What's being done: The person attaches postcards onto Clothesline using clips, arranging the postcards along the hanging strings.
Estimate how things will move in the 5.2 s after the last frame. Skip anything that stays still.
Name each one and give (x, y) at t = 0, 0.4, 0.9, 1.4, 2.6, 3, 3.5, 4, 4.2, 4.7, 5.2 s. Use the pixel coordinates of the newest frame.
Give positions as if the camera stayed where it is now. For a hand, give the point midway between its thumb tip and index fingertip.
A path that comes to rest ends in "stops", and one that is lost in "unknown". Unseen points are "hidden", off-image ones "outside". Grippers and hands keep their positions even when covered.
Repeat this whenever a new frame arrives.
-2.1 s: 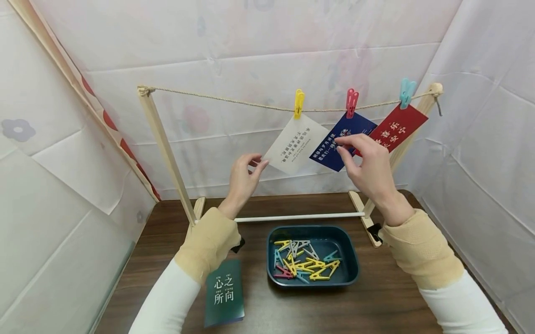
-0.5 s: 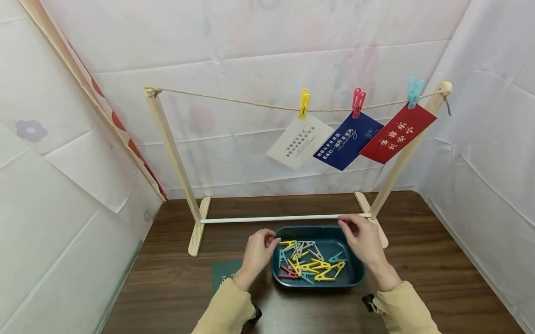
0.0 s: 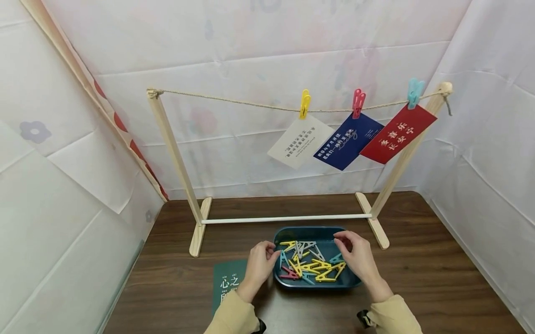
light blue clothespin: (336, 259) (336, 259) (336, 259) (336, 259) (334, 258) (334, 259) (332, 259) (329, 258) (328, 256) (325, 256) (321, 256)
right hand: (329, 241) (328, 246) (328, 249) (332, 253) (330, 260) (330, 260) (329, 261) (325, 260) (324, 260) (322, 260) (317, 261)

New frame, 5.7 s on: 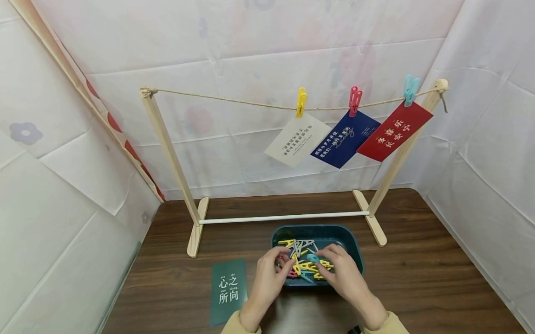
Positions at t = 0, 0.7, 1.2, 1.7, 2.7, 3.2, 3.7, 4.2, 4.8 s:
light blue clothespin: (313, 258) (308, 263) (306, 265) (304, 265) (304, 262) (304, 263) (307, 265) (311, 266) (312, 269)
left hand: (287, 257) (299, 263) (299, 265) (294, 264) (288, 262) (289, 267) (271, 269) (248, 275) (226, 288)

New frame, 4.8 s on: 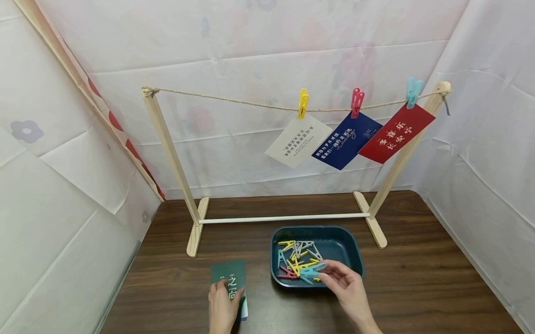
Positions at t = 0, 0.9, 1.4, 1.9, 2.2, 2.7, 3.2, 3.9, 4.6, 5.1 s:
dark green postcard: (228, 290) (229, 290) (229, 291) (232, 293) (233, 293) (233, 292) (235, 292) (237, 290) (243, 277) (245, 257)
light blue clothespin: (312, 271) (314, 271) (314, 271) (314, 271) (314, 271) (316, 270) (317, 266) (315, 249) (312, 224) (306, 202)
left hand: (226, 288) (219, 297) (216, 300) (214, 302) (213, 303) (213, 298) (213, 295) (217, 295) (222, 280) (222, 264)
right hand: (314, 270) (316, 270) (317, 270) (317, 270) (317, 270) (319, 269) (318, 265) (317, 249) (311, 225) (303, 203)

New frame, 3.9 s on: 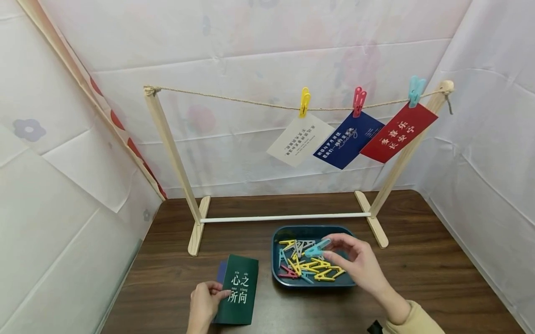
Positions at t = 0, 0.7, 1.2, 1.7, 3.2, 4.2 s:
dark green postcard: (238, 289) (245, 276) (247, 256) (247, 235) (249, 175) hidden
light blue clothespin: (317, 249) (314, 224) (307, 201) (301, 180) (286, 121) hidden
left hand: (218, 294) (223, 279) (223, 263) (222, 241) (223, 180) unknown
right hand: (318, 248) (312, 225) (304, 202) (296, 179) (280, 119) unknown

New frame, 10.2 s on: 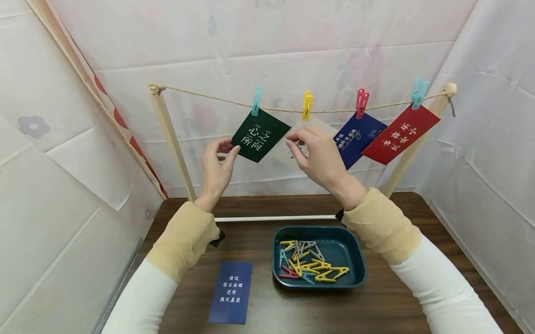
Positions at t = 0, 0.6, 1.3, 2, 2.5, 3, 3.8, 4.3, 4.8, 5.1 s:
left hand: (228, 144) (235, 170) (249, 212) (259, 244) (266, 256) (267, 261) stops
right hand: (280, 141) (291, 169) (297, 202) (295, 226) (296, 240) (294, 235) (289, 241) stops

